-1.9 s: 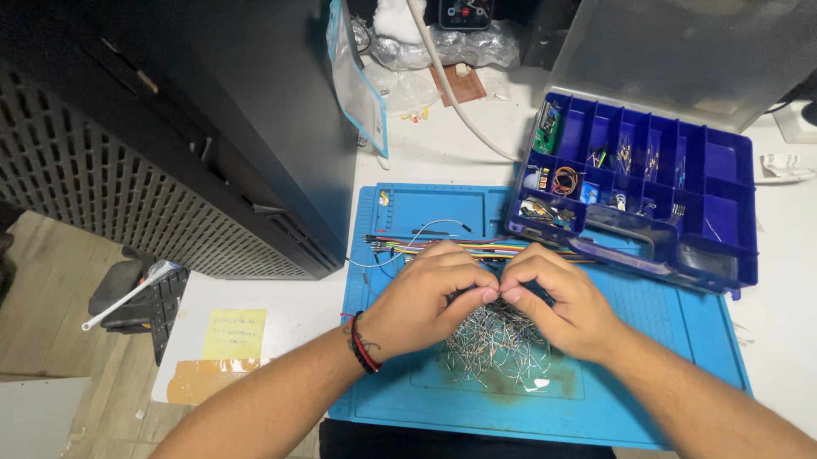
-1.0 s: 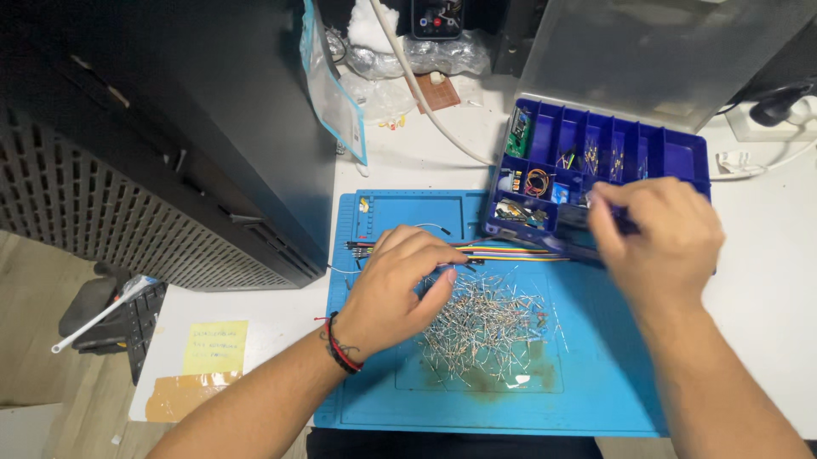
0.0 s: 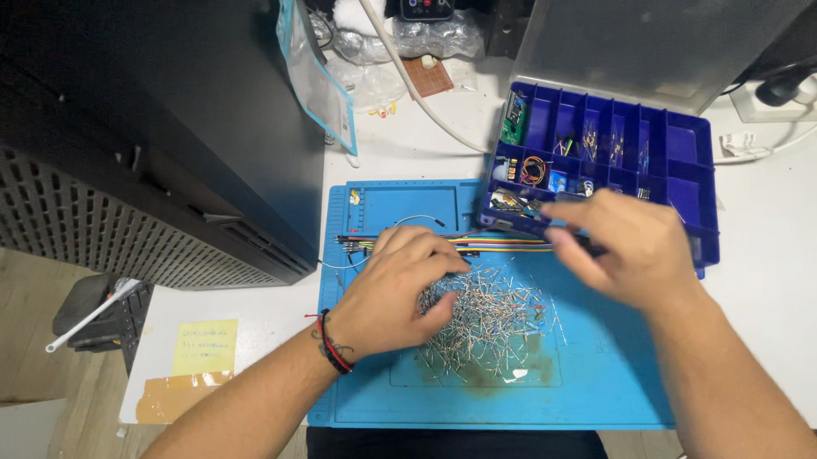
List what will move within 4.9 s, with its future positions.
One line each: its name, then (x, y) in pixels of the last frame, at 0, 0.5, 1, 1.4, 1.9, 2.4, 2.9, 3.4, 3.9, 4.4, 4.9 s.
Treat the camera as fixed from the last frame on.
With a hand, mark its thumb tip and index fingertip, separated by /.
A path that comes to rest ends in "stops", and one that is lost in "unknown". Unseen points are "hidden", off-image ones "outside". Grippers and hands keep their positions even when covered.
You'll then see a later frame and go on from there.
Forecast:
small resistor with thin leads: hidden hidden hidden hidden (466, 289) (471, 289) (470, 294) (475, 286) (473, 295) (474, 293) (503, 287)
left hand: (454, 299)/(466, 273) (451, 316)/(448, 298) (455, 316)/(448, 300) (459, 298)/(446, 297) (462, 292)/(452, 292) (466, 292)/(462, 290) (466, 291)/(460, 293) (461, 285)/(455, 288) (468, 296)/(463, 293) (467, 293)/(467, 291) (455, 277)/(459, 274)
right hand: (552, 229)/(548, 211) (474, 322)/(490, 305) (474, 302)/(494, 306) (471, 295)/(491, 304) (474, 288)/(478, 287) (477, 287)/(475, 286) (477, 294)/(477, 292) (489, 290)/(490, 288) (480, 297)/(480, 294) (478, 292)/(483, 293) (499, 287)/(509, 285)

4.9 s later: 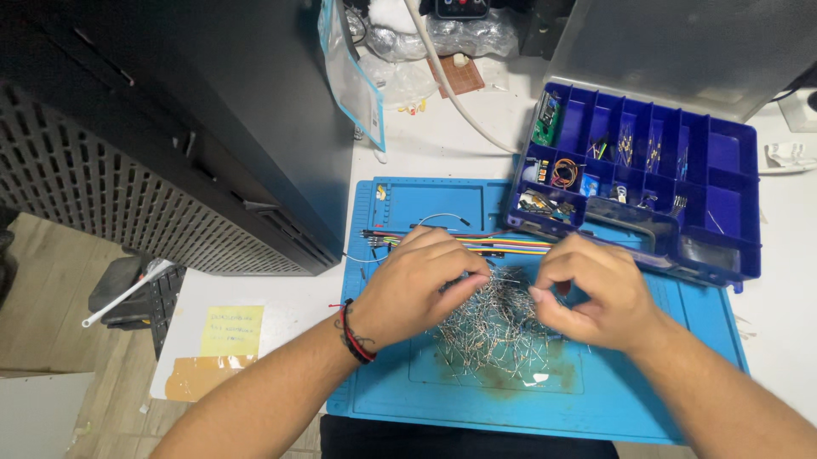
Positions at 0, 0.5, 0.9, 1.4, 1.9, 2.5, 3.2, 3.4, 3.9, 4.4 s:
small resistor with thin leads: (530, 289) (494, 290) (500, 282) (501, 280) (500, 286) stops
left hand: (482, 277)/(486, 274) (487, 284)/(493, 277) (493, 289)/(496, 275) (492, 284)/(495, 276) (496, 283)/(492, 284) (494, 287)/(506, 287) (495, 287)/(508, 282) (490, 286)/(504, 283) (495, 287)/(505, 275) (495, 290)/(502, 288)
right hand: (525, 289)/(536, 288) (501, 288)/(498, 289) (509, 284)/(510, 284) (512, 282)/(512, 280) (508, 290)/(512, 287) stops

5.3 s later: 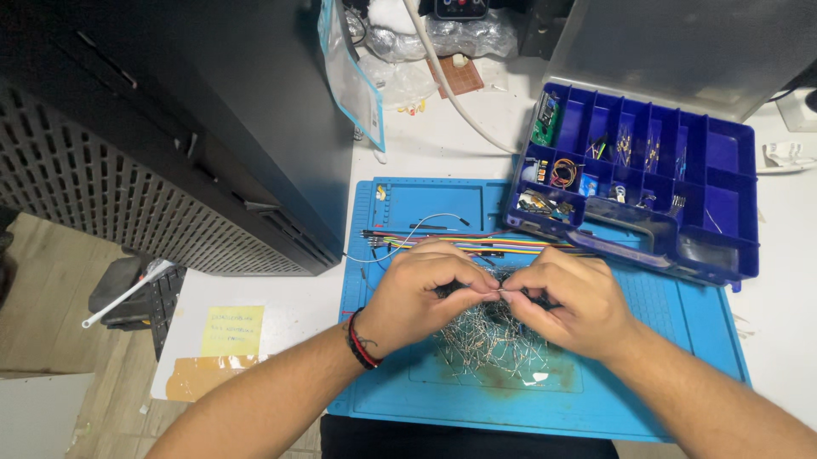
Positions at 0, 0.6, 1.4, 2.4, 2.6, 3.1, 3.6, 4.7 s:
small resistor with thin leads: (499, 291) (500, 290) (698, 147) hidden hidden hidden hidden hidden
left hand: (498, 294)/(487, 294) (497, 294)/(483, 292) (484, 272)/(479, 268) (435, 259)/(432, 266) (435, 261)/(431, 262) (446, 252)/(444, 255) (456, 263)/(457, 264) (455, 249)/(447, 242)
right hand: (506, 289)/(506, 287) (503, 290)/(504, 288) (701, 159)/(705, 151) (559, 240)/(559, 239) (546, 252)/(542, 251) (507, 280)/(499, 261) (497, 278)/(487, 268) (630, 238)/(611, 218)

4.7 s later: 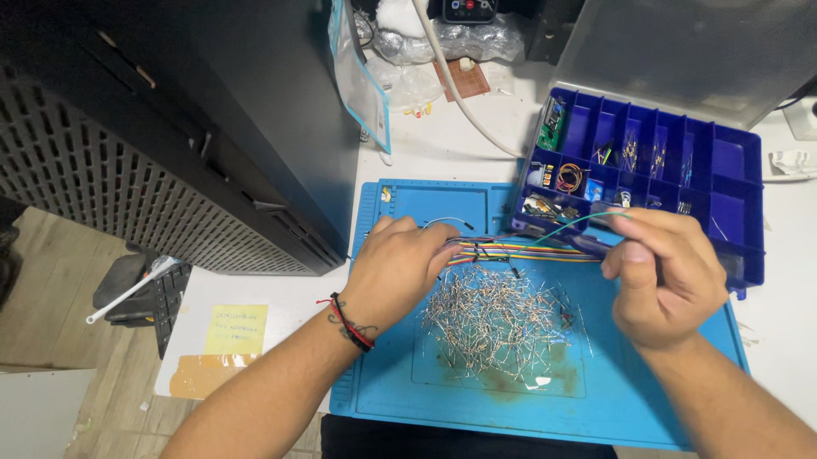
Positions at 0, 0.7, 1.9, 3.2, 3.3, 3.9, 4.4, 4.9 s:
green wire: (571, 224) (493, 250) (458, 248) (497, 275) (504, 283) (495, 296) (500, 291) (504, 293)
left hand: (460, 250)/(452, 243) (429, 270)/(449, 226) (444, 233)/(457, 213) (490, 289)/(514, 271) (486, 295)/(514, 285) (482, 296)/(501, 300) (491, 296)/(503, 282) (491, 294)/(510, 290)
right hand: (636, 243)/(618, 222) (554, 288)/(544, 277) (508, 334)/(476, 323) (501, 305)/(503, 307) (504, 306)/(504, 305) (504, 297)/(501, 295) (515, 293)/(511, 292) (519, 290)/(529, 269)

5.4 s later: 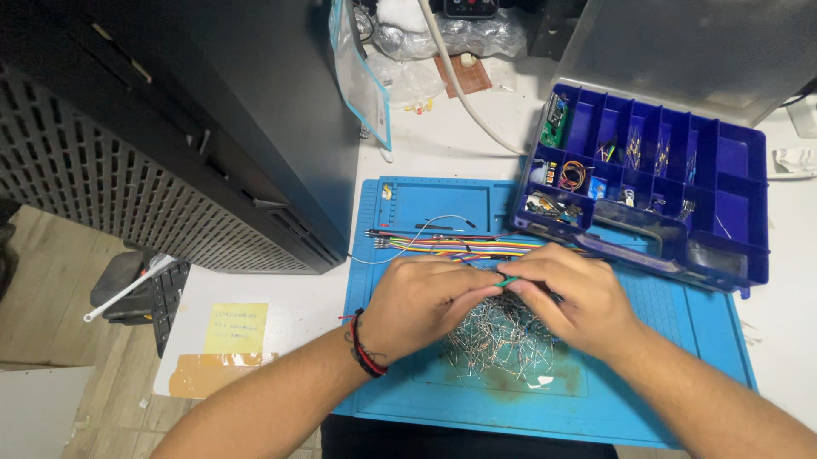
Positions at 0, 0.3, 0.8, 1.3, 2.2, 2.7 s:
right hand: (513, 279)/(501, 270) (515, 279)/(503, 286) (513, 284)/(507, 283) (520, 285)/(515, 288) (519, 280)/(514, 280) (508, 288)/(508, 272)

